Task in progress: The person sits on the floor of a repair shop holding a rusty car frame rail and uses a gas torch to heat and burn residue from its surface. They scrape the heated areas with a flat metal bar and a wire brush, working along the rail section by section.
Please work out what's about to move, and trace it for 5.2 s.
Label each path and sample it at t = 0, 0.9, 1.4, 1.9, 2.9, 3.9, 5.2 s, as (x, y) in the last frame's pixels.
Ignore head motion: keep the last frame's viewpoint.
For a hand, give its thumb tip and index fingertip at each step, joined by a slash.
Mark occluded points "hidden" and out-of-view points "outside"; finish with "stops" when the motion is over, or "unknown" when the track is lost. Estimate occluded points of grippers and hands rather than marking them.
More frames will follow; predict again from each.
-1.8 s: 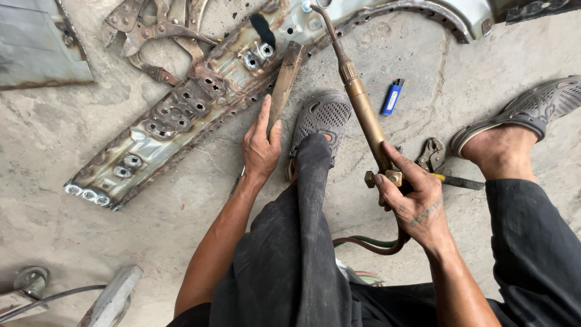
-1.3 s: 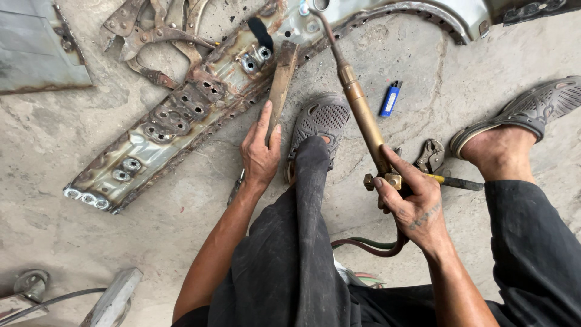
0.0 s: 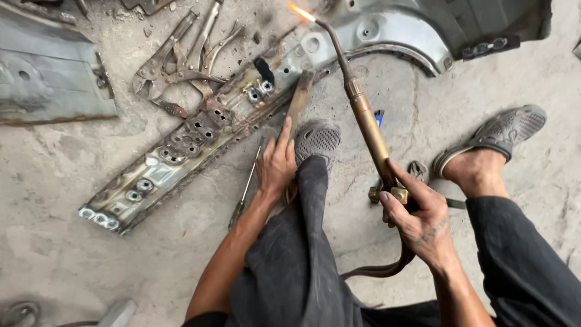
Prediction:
brass gas torch: (369, 127) (347, 126) (344, 126) (342, 122) (341, 125) (341, 122) (341, 120)
left hand: (291, 143)/(287, 117) (287, 147)/(277, 120) (286, 147)/(277, 120) (284, 145)/(274, 118) stops
right hand: (382, 197)/(389, 161) (363, 183)/(367, 148) (360, 184)/(364, 150) (360, 182)/(364, 147) stops

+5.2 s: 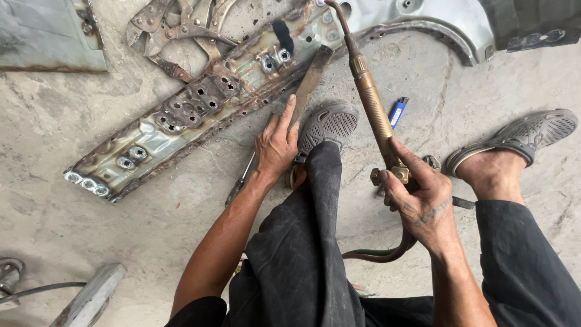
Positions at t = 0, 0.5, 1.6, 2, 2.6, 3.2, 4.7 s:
brass gas torch: (373, 109) (380, 110) (471, 173) (524, 177) (506, 156) (479, 171) (460, 223)
wooden-handled wire brush: (310, 82) (300, 76) (309, 19) (297, 1) (286, 114) stops
rusty car frame rail: (261, 73) (261, 73) (261, 73) (261, 73) (251, 71) (260, 88) (332, 95)
left hand: (296, 127)/(290, 97) (290, 123)/(290, 96) (302, 65)/(304, 26) (298, 40)/outside (261, 58)/(236, 20) (253, 81)/(232, 48) (271, 118)/(267, 111)
right hand: (382, 177)/(393, 140) (388, 180)/(399, 144) (467, 273)/(489, 239) (511, 290)/(531, 259) (491, 249)/(507, 216) (465, 258)/(485, 227) (429, 295)/(459, 267)

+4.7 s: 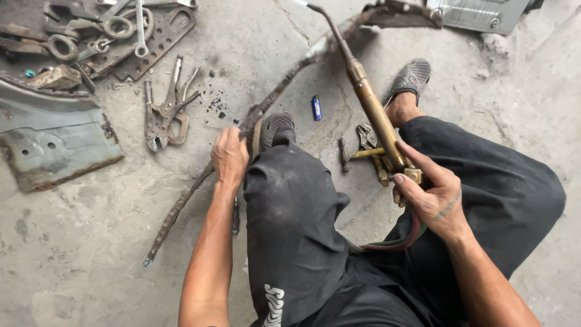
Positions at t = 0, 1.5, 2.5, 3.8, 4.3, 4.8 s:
brass gas torch: (375, 114) (359, 136) (338, 138) (331, 158) (331, 157) (362, 161)
wooden-handled wire brush: (256, 136) (252, 142) (258, 183) (256, 162) (257, 155) (273, 115)
rusty car frame rail: (271, 98) (253, 138) stops
left hand: (244, 141)/(238, 135) (258, 160)/(249, 154) (269, 206)/(254, 196) (266, 194)/(248, 178) (267, 186)/(249, 170) (279, 150)/(262, 132)
right hand: (396, 180)/(399, 145) (409, 214)/(407, 187) (392, 214)/(383, 186) (374, 233)/(370, 209) (373, 233)/(371, 213) (386, 221)/(385, 192)

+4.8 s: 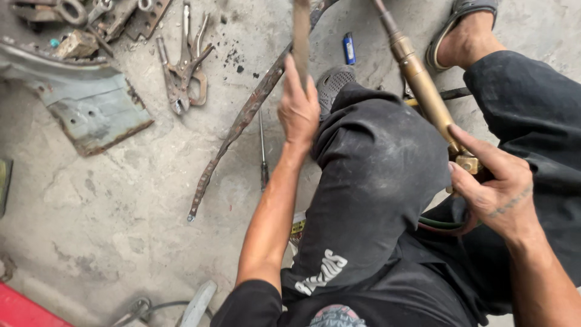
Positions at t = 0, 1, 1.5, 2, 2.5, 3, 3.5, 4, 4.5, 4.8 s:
brass gas torch: (422, 88) (424, 82) (416, 81) (425, 84) (421, 73) (420, 76) (433, 75) (463, 82) (465, 81) (455, 74)
wooden-handled wire brush: (300, 36) (304, 62) (311, 68) (197, 25) (271, 105) (287, 118) stops
rusty car frame rail: (271, 78) (271, 78) (281, 78) (224, 53) (224, 53) (234, 56) (237, 57) (271, 61) (293, 102) (275, 63)
left hand: (310, 83)/(287, 61) (311, 95)/(293, 70) (312, 107)/(293, 83) (235, 72)/(214, 62) (280, 131)/(267, 122) (232, 95)/(203, 77) (236, 106)/(213, 94) (243, 119)/(235, 117) (280, 135)/(278, 133) (260, 107)/(258, 110)
right hand: (451, 170)/(454, 131) (452, 170)/(459, 133) (447, 173)/(456, 137) (451, 169)/(458, 133) (451, 152)/(456, 117) (449, 150)/(455, 116) (456, 153)/(465, 119) (478, 164)/(491, 126) (482, 164)/(497, 128) (477, 157)/(491, 120)

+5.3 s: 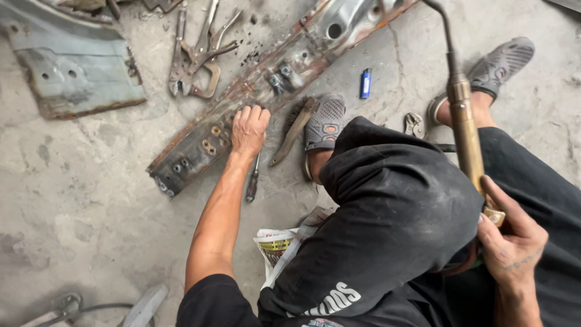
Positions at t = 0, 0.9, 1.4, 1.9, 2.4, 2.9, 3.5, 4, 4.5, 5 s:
brass gas torch: (465, 127) (470, 130) (469, 122) (456, 127) (448, 120) (427, 114) (430, 114) (449, 118) (449, 118) (444, 113)
wooden-handled wire brush: (293, 132) (302, 124) (284, 82) (281, 82) (269, 82) (302, 50) (283, 89) (281, 90) (287, 78) (285, 64)
left hand: (262, 124)/(265, 119) (293, 153)/(282, 131) (273, 117)/(272, 92) (277, 112)/(270, 84) (263, 112)/(259, 88) (294, 87)/(288, 59) (271, 112)/(272, 89) (276, 113)/(276, 88) (277, 107)/(274, 81) (277, 98)/(272, 72)
right hand: (476, 211)/(489, 184) (471, 209)/(486, 182) (469, 204)/(482, 176) (460, 204)/(475, 173) (455, 194)/(468, 163) (451, 189)/(454, 156) (449, 188)/(457, 157) (459, 193)/(472, 162) (457, 195)/(467, 165) (451, 193)/(464, 163)

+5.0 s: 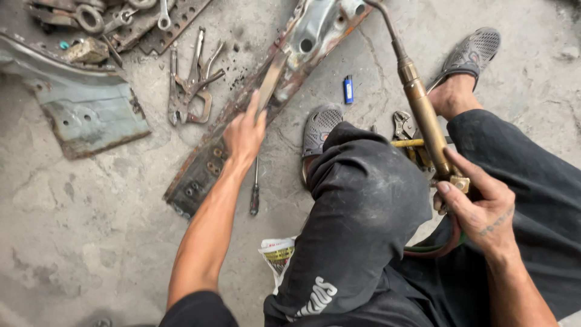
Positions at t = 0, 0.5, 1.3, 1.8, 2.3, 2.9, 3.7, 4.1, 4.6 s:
brass gas torch: (421, 107) (423, 104) (410, 111) (410, 110) (408, 110) (405, 109) (396, 113) (382, 116) (351, 114)
wooden-handled wire brush: (271, 82) (250, 107) (268, 69) (275, 72) (279, 58) (284, 90) (261, 63) (231, 52) (260, 114)
left hand: (265, 114)/(257, 91) (247, 133)/(237, 111) (265, 103)/(259, 78) (271, 104)/(264, 78) (276, 95)/(266, 71) (277, 110)/(272, 85) (269, 99)/(262, 75) (243, 85)/(226, 63) (262, 138)/(248, 122)
right hand: (441, 186)/(449, 154) (441, 183)/(448, 150) (433, 187)/(439, 155) (433, 186)/(437, 155) (429, 184)/(436, 152) (427, 185)/(432, 153) (424, 184)/(423, 152) (417, 181)/(411, 149) (387, 169)/(375, 134)

